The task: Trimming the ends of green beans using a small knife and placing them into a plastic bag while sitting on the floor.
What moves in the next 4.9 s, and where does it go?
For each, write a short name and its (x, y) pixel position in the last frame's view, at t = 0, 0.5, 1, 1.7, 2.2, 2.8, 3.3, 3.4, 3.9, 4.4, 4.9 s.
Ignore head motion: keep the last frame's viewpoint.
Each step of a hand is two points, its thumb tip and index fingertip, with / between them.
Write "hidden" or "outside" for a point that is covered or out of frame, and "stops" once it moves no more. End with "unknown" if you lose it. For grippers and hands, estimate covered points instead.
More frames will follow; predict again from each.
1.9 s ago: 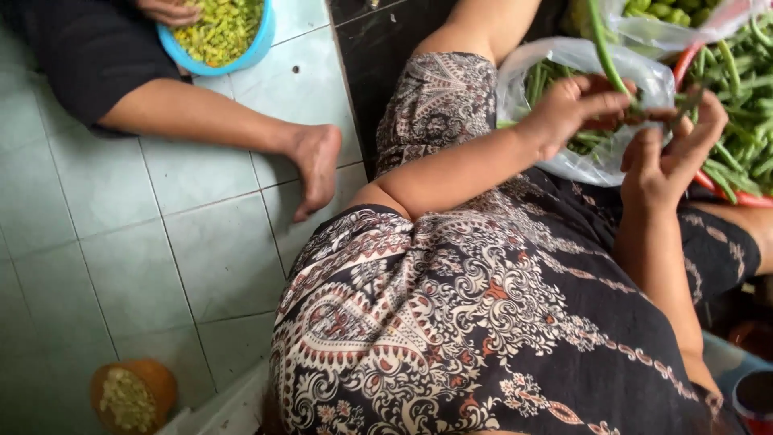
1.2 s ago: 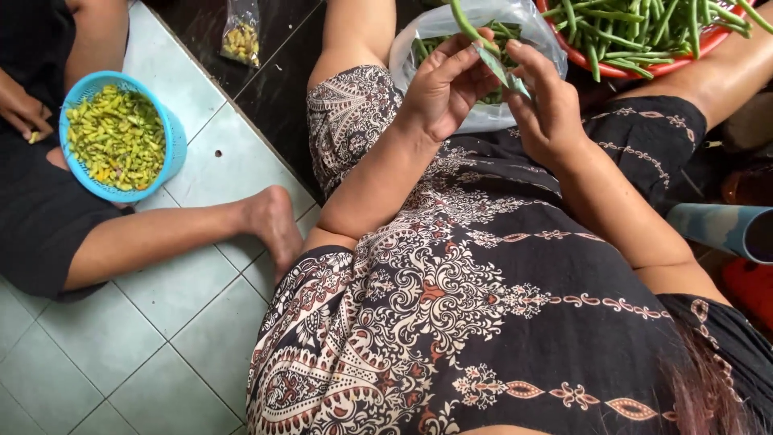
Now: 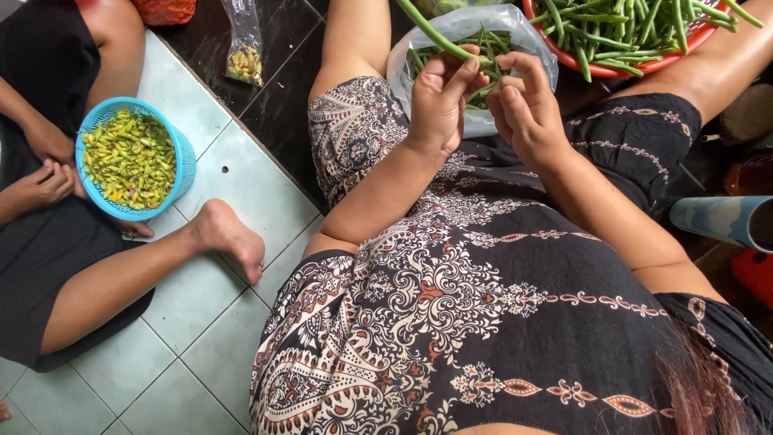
small knife: (498, 70) (498, 61) (495, 78) (540, 50) (544, 38) (498, 71) (483, 70) (480, 71) (480, 66) (471, 102) (523, 59)
single green bean: (432, 33) (429, 38) (466, 36) (467, 66) (449, 61) (422, 52) (420, 58) (418, 60) (426, 64) (456, 52) (469, 74)
left hand: (474, 65)/(474, 52) (477, 70)/(477, 58) (481, 78)/(477, 43) (442, 102)/(467, 82) (405, 87)/(454, 69) (446, 59)/(446, 48) (448, 63)/(448, 56) (449, 64)/(448, 57) (458, 71)/(457, 63) (461, 88)/(469, 56) (464, 98)/(480, 68)
right hand: (505, 87)/(497, 68) (507, 81)/(501, 72) (505, 93)/(500, 87) (544, 37)/(532, 27) (512, 56)/(528, 31) (504, 83)/(497, 45) (493, 86)/(483, 56) (493, 86)/(482, 58) (492, 86)/(485, 74) (485, 108)/(474, 102) (522, 54)/(510, 43)

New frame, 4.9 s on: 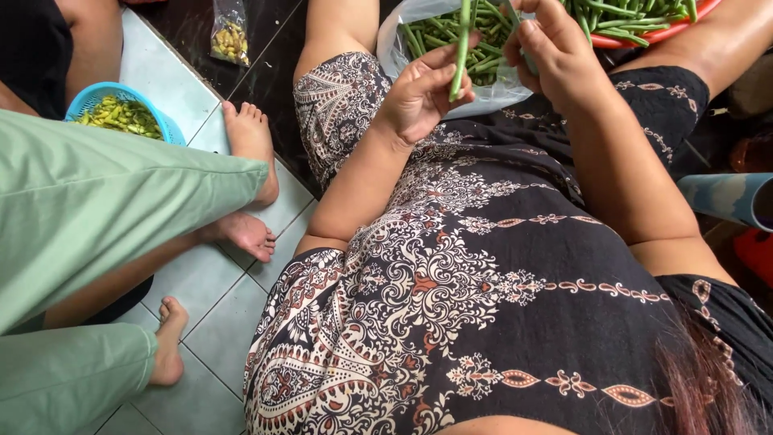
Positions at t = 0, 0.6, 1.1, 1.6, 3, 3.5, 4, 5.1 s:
small knife: (519, 30) (493, 36) (507, 42) hidden (533, 9) (575, 16) hidden (519, 34)
single green bean: (463, 48) (432, 39) (501, 10) hidden hidden hidden hidden hidden
clear plastic bag of green beans: (457, 51) (457, 51) (457, 51) (457, 51) (484, 76) (484, 77) (492, 59) (469, 73)
left hand: (457, 74)/(474, 41) (448, 65)/(448, 48) (507, 50)/(503, 35) (425, 13)/outside (442, 80)/(441, 66) (423, 40)/(421, 33) (435, 44)/(399, 21) (422, 28)/(425, 26)
right hand: (519, 25)/(507, 12) (495, 59)/(496, 5) (494, 71)/outside outside (541, 36)/outside (561, 20)/(582, 6) unknown

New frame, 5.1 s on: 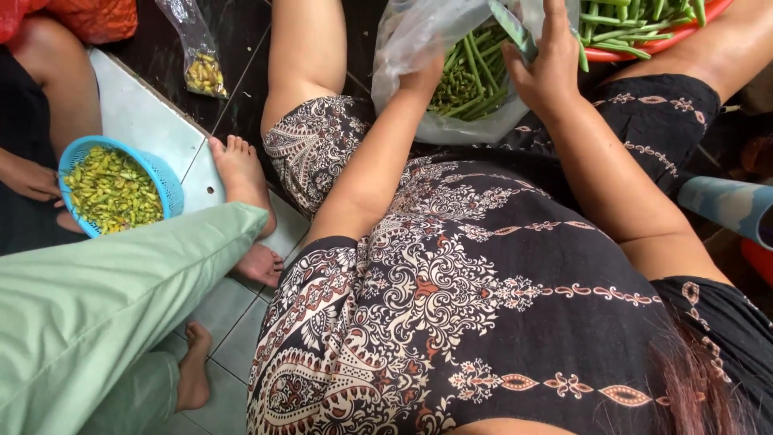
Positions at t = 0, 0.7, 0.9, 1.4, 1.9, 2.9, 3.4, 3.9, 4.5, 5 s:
small knife: (513, 29) (522, 24) (522, 25) (546, 20) (537, 22) (505, 45) (508, 46) (506, 57) (523, 65) (491, 85)
bunch of green beans: hidden hidden hidden (449, 85) (421, 41) (434, 75) (430, 73) (427, 68) (438, 75) (437, 78)
left hand: (418, 28)/(420, 26) (452, 76)/(439, 49) (451, 80)/(440, 49) (435, 106)/(448, 68) (447, 56)/(445, 47) (457, 72)/(453, 65) (452, 64)/(452, 56) (448, 55)/(441, 48) (451, 59)/(451, 45) (445, 55)/(451, 46)
right hand: (507, 38)/outside (512, 37)/outside (514, 42)/outside (532, 29)/outside (525, 33)/outside (505, 60)/(503, 28) (504, 63)/(517, 16) (501, 66)/(519, 17) (494, 71)/(518, 23) (502, 100)/(501, 54)

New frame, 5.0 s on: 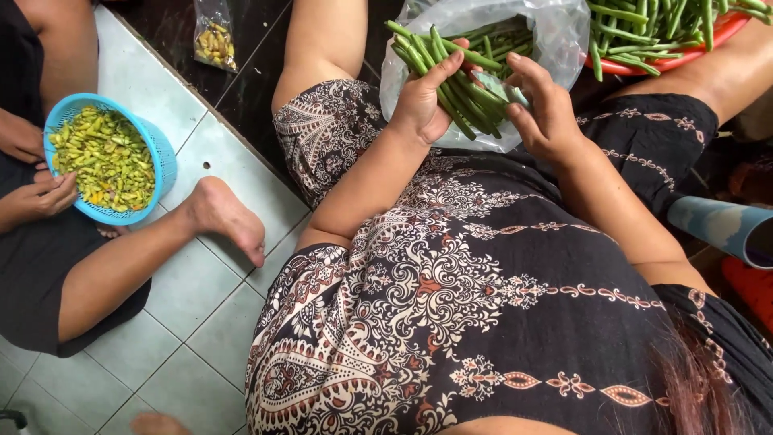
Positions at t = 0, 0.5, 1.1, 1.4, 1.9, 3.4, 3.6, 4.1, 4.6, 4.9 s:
small knife: (502, 88) (505, 87) (502, 80) (499, 87) (537, 58) (477, 91) (479, 90) (480, 87) (480, 80) (504, 68)
bunch of green beans: (449, 77) (450, 80) (448, 82) (451, 84) (443, 98) (441, 87) (444, 90) (442, 88) (445, 90) (447, 93)
left hand: (459, 56)/(465, 47) (460, 60)/(467, 50) (462, 65)/(463, 53) (464, 70)/(466, 45) (455, 113)/(478, 83) (451, 61)/(460, 64) (455, 63)/(462, 65) (454, 67)/(458, 66) (463, 73)/(461, 75) (469, 79)/(469, 78)
right hand: (512, 104)/(514, 59) (512, 103)/(509, 68) (514, 98)/(511, 70) (508, 108)/(500, 90) (541, 67)/(530, 52) (489, 104)/(485, 65) (488, 104)/(480, 69) (487, 103)/(483, 71) (490, 98)/(483, 76) (505, 81)/(497, 63)

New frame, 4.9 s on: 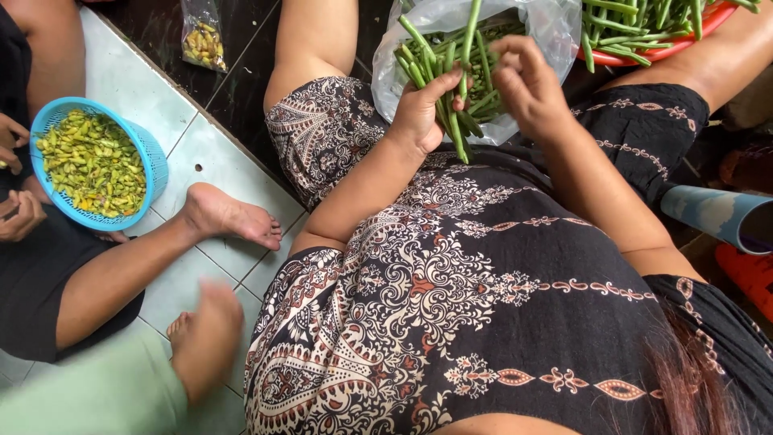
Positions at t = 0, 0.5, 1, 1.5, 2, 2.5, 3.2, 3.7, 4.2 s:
small knife: (495, 60) (482, 70) (628, 16) (506, 64) (485, 78) (483, 75) (486, 91) (537, 41) outside
bunch of green beans: (438, 87) (438, 87) (439, 84) (439, 82) (438, 87) (440, 87) (443, 92) (455, 106) (415, 68)
left hand: (461, 73)/(460, 72) (456, 72)/(451, 70) (450, 64)/(454, 55) (450, 64)/(452, 46) (459, 71)/(457, 62) (460, 72)/(457, 61) (465, 88)/(478, 56) (460, 139)/(497, 96) (410, 93)/(449, 57)
right hand: (497, 74)/(488, 56) (481, 93)/(489, 36) (597, 8)/outside (491, 91)/(503, 38) (501, 92)/(491, 56) (498, 90)/(486, 62) (503, 102)/(487, 96) (547, 53)/(528, 27) (570, 23)/outside

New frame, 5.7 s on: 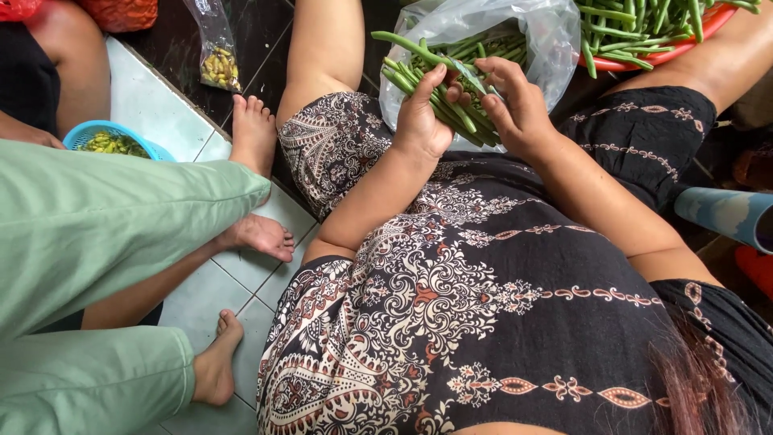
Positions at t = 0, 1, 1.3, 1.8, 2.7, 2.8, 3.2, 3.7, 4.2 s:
small knife: (477, 82) (500, 71) (467, 88) (469, 83) (489, 66) (485, 62) (488, 90) (496, 83) (505, 74)
left hand: (443, 69)/(441, 68) (449, 78)/(456, 71) (442, 77)/(444, 68) (446, 79)/(441, 75) (446, 80)/(451, 75) (443, 79)/(448, 73) (464, 88)/(459, 86) (440, 70)/(442, 52) (445, 71)/(447, 59)
right hand: (488, 97)/(482, 64) (511, 79)/(492, 51) (487, 104)/(474, 71) (485, 96)/(476, 68) (499, 78)/(490, 36) (496, 83)/(487, 40) (474, 103)/(478, 52) (588, 15)/outside (496, 92)/(497, 49)

